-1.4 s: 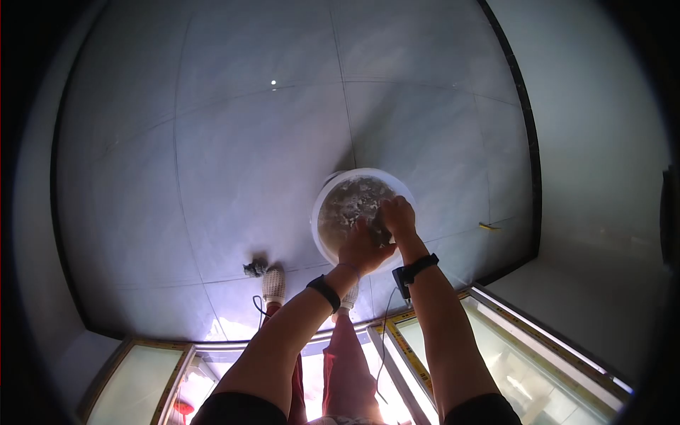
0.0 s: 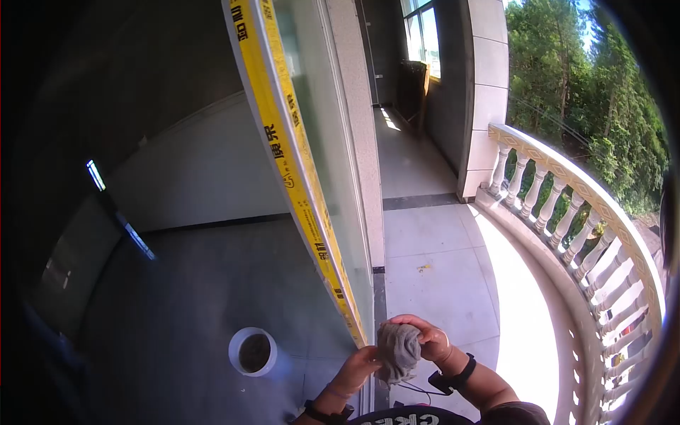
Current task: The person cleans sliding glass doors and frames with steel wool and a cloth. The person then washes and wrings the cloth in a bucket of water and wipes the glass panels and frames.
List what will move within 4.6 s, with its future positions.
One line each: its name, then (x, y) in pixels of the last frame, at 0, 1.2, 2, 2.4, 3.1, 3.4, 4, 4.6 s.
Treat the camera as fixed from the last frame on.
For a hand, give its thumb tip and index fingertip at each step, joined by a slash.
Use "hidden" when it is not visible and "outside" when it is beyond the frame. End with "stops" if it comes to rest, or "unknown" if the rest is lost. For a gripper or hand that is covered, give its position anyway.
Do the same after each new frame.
grey cloth: (397, 352) (428, 193) (427, 168) (407, 227) (400, 221) (418, 173) (397, 147) (351, 57)
left hand: (378, 362)/(385, 350) (410, 225)/(420, 232) (409, 170)/(395, 154) (408, 228)/(408, 223) (412, 236)/(402, 237) (414, 184)/(407, 171) (381, 159)/(365, 167) (348, 59)/(349, 49)
right hand: (421, 338)/(390, 323) (448, 183)/(442, 182) (425, 159)/(408, 165) (397, 239)/(388, 237) (413, 213)/(407, 213) (432, 167)/(421, 154) (398, 147)/(385, 139) (367, 133)/(363, 126)

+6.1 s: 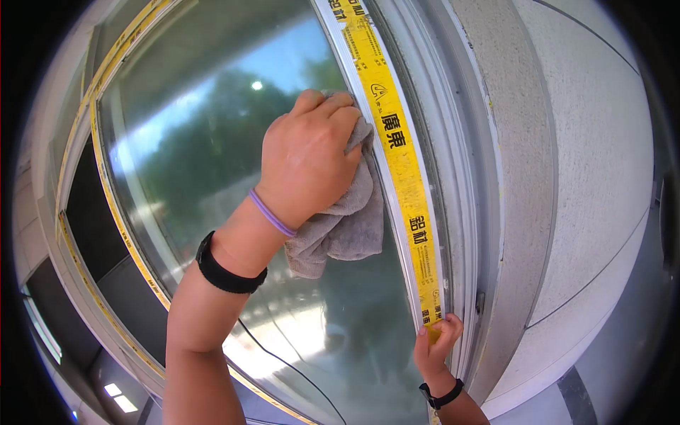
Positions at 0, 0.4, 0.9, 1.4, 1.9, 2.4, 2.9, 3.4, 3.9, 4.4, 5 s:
grey cloth: (338, 207) (301, 76) (332, 258) (377, 362) (333, 409) (174, 314) (216, 349) (166, 298) (245, 380) (243, 374) (243, 382)
left hand: (346, 146)/(355, 116) outside (370, 240)/(376, 215) (402, 361)/(408, 348) (331, 394)/(339, 381) (207, 362)/(209, 353) (213, 351)/(229, 351) (213, 352)/(232, 350) (213, 351)/(231, 350) (209, 351)/(230, 349) (238, 374)/(256, 369)
right hand: (423, 330)/(436, 326) (423, 332)/(436, 328) (424, 332)/(433, 327) (426, 351)/(431, 337) outside/(356, 379) (184, 330)/(168, 298) (220, 365)/(208, 337) (174, 308)/(156, 286) (248, 393)/(238, 372) (246, 388)/(235, 366) (250, 396)/(244, 370)

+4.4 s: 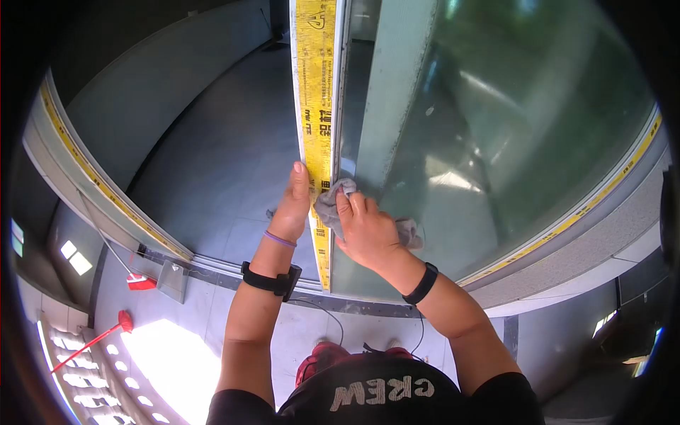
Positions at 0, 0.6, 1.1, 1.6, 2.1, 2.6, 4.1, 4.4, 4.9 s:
grey cloth: (351, 210) (343, 224) (331, 279) (375, 291) (374, 261) (388, 261) (419, 291) (449, 275) (448, 281)
left hand: (297, 163)/(319, 163) (301, 206)/(323, 200) (310, 239)/(324, 225) (314, 234)/(326, 222) (312, 250)/(323, 239) (314, 252)/(324, 245) (309, 250)/(319, 242) (309, 248)/(318, 239) (307, 249)/(313, 237)
right hand: (344, 236)/(342, 195) (346, 248)/(354, 203) (331, 290)/(336, 268) (375, 294)/(384, 282) (352, 262)/(355, 254) (392, 258)/(391, 261) (408, 299)/(417, 287) (447, 273)/(470, 270) (435, 285)/(457, 277)

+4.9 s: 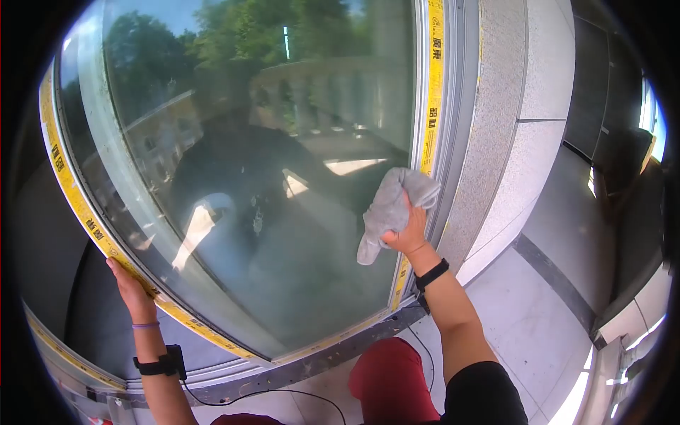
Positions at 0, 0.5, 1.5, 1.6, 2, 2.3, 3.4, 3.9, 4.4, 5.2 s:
grey cloth: (393, 207) (432, 79) (377, 169) (377, 162) (353, 309) (355, 141) (393, 230) (382, 315) (326, 210) (251, 315)
left hand: (109, 260)/(128, 248) (108, 260)/(123, 248) (105, 257)/(115, 252) (104, 259)/(114, 252) (107, 258)/(121, 245) (108, 259)/(126, 248) (106, 260)/(119, 251) (110, 255)/(129, 248) (166, 314)/(184, 310) (172, 317)/(195, 304)
right hand: (380, 231)/(400, 187) (429, 79)/(455, 42) (380, 150)/(396, 109) (366, 163)/(388, 125) (359, 317)/(350, 297) (354, 133)/(380, 86) (378, 240)/(393, 222) (395, 306)/(381, 291) (325, 167)/(346, 135) (275, 323)/(246, 311)

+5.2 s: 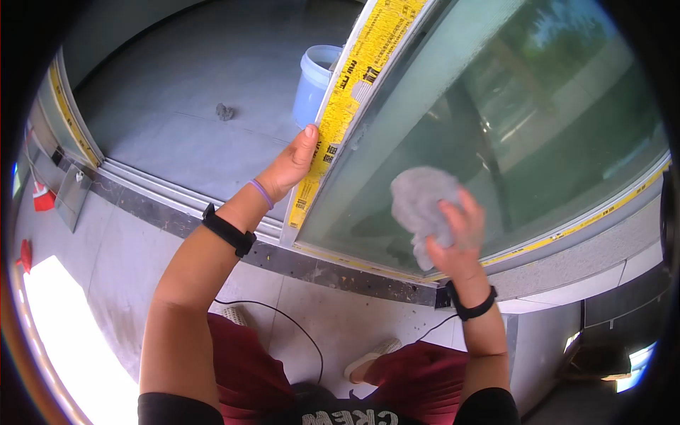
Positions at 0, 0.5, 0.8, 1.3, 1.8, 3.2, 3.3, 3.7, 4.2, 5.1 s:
grey cloth: (425, 207) (332, 235) (411, 193) (333, 186) (399, 188) (342, 239) (342, 252) (315, 269) (321, 267) (402, 100)
left hand: (314, 122)/(330, 133) (314, 124)/(331, 132) (312, 122)/(331, 131) (312, 117)/(334, 128) (311, 123)/(326, 130) (309, 121)/(329, 130) (298, 102)/(330, 121) (306, 40)/(372, 76) (329, 42)/(375, 103) (304, 97)/(340, 124)
right hand: (435, 233)/(441, 203) (345, 253)/(332, 245) (433, 210)/(442, 161) (330, 208)/(348, 173) (402, 214)/(434, 161) (345, 255)/(348, 220) (344, 268)/(348, 233) (321, 289)/(318, 256) (323, 288)/(328, 252) (414, 129)/(426, 68)

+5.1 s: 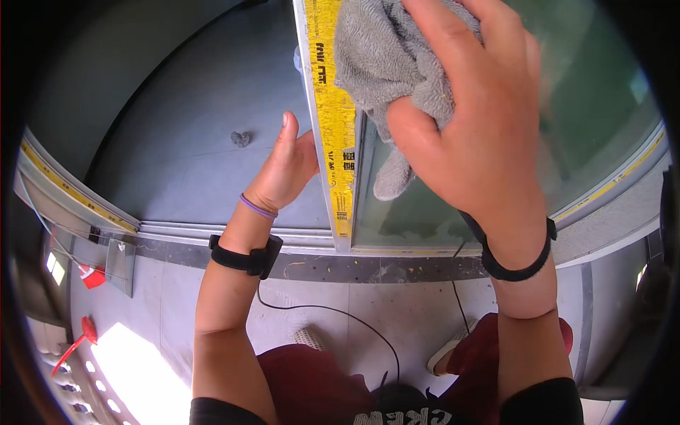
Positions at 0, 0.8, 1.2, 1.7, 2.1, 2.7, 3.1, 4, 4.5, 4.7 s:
grey cloth: (395, 69) (363, 263) (358, 257) (463, 261) (379, 263) (476, 255) (414, 259) (406, 261) (467, 244) (451, 227)
left hand: (287, 109)/(347, 118) (350, 144)/(350, 137) (332, 135)/(343, 144) (326, 134)/(335, 150) (292, 140)/(302, 128) (295, 140)/(306, 134) (296, 141)/(305, 132) (290, 135)/(304, 128) stops
right hand: (431, 103)/(407, 11) (373, 277)/(365, 257) (368, 268)/(360, 247) (472, 255)/(475, 245) (390, 249)/(400, 249) (487, 247)/(480, 244) (416, 255)/(429, 249) (415, 263)/(410, 250) (476, 259)/(468, 236) (456, 233)/(456, 218)

